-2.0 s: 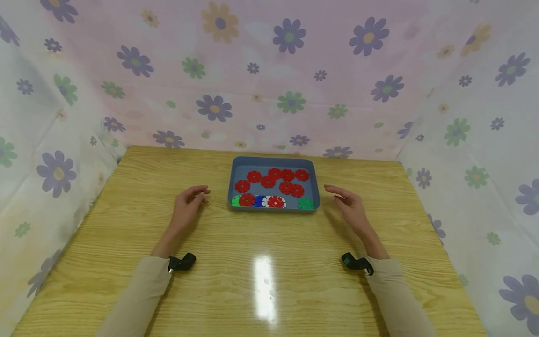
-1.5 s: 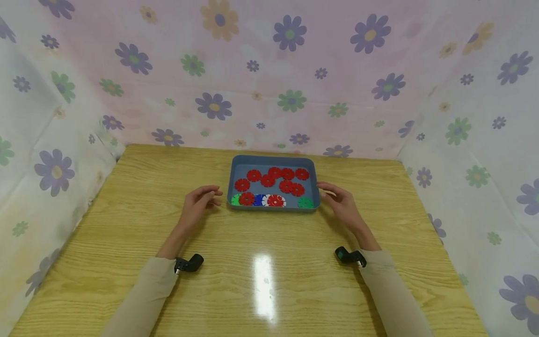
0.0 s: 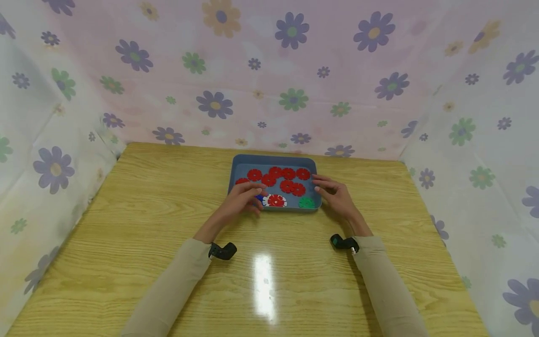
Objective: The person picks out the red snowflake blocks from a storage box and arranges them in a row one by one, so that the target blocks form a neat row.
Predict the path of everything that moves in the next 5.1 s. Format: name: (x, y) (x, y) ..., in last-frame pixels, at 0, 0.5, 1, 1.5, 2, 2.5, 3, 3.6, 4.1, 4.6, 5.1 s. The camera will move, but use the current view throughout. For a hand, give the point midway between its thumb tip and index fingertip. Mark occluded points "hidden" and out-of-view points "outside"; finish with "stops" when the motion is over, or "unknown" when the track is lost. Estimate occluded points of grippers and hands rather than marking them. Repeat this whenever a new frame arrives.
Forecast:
red snowflake block: (275, 200) (275, 200) (275, 200) (275, 200) (278, 201) (282, 201) (289, 201) (287, 200) (287, 191) (284, 185) (275, 177)
left hand: (268, 189) (277, 185) (279, 183) (282, 187) (281, 190) (285, 195) (293, 197) (293, 200) (291, 193) (287, 181) (277, 174)

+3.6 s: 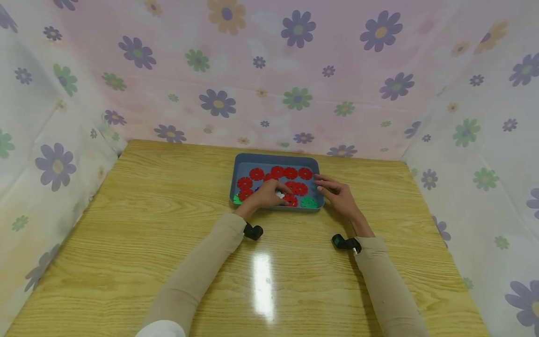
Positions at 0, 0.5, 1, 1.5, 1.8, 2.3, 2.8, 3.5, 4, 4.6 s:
red snowflake block: (290, 199) (290, 191) (286, 184) (278, 177) (258, 178) (218, 198) (207, 208) (203, 212) stops
left hand: (296, 200) (293, 193) (290, 180) (280, 174) (260, 175) (220, 196) (209, 204) (204, 209) stops

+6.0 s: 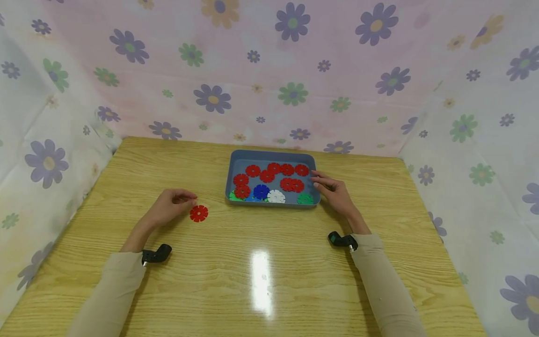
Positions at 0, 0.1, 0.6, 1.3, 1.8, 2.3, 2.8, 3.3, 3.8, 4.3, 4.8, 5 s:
red snowflake block: (267, 176) (267, 176) (267, 176) (267, 176) (267, 176) (267, 177) (264, 174) (260, 167) (260, 165) (258, 176) (249, 183) (245, 187)
left hand: (200, 202) (203, 198) (237, 180) (269, 172) (273, 171) (274, 177) (270, 173) (265, 165) (267, 165) (263, 176) (256, 185) (251, 189)

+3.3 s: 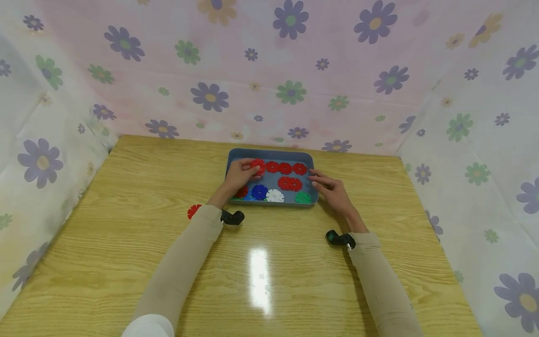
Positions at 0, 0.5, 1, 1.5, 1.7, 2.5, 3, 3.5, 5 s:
red snowflake block: (258, 167) (258, 164) (256, 175) (247, 183) (243, 186) (227, 202) (221, 211) (214, 215) (216, 212)
left hand: (263, 164) (265, 164) (261, 175) (254, 185) (249, 188) (233, 210) (222, 217) (219, 221) (219, 221)

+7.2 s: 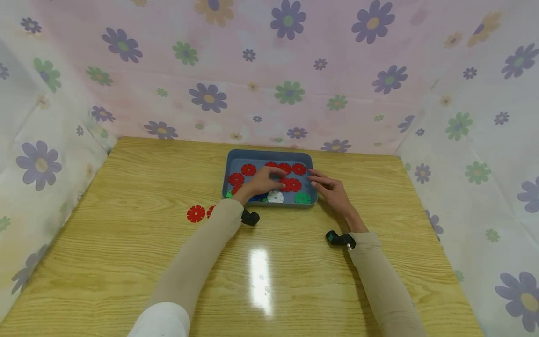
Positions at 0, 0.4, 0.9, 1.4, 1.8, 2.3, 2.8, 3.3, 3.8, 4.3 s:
red snowflake block: (285, 184) (286, 187) (282, 182) (277, 173) (277, 168) (272, 178) (274, 193) (265, 211) (260, 215) (254, 215)
left hand: (291, 181) (294, 186) (289, 181) (283, 169) (286, 168) (282, 181) (282, 200) (272, 217) (267, 221) (262, 224)

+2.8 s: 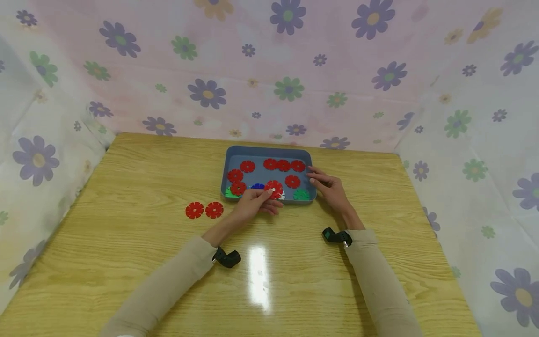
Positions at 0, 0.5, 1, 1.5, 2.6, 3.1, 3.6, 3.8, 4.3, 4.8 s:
red snowflake block: (273, 190) (264, 208) (259, 211) (253, 212) (232, 212) (232, 213) (229, 211) (229, 211) (231, 212) (234, 211)
left hand: (281, 197) (271, 213) (266, 218) (261, 221) (237, 218) stops

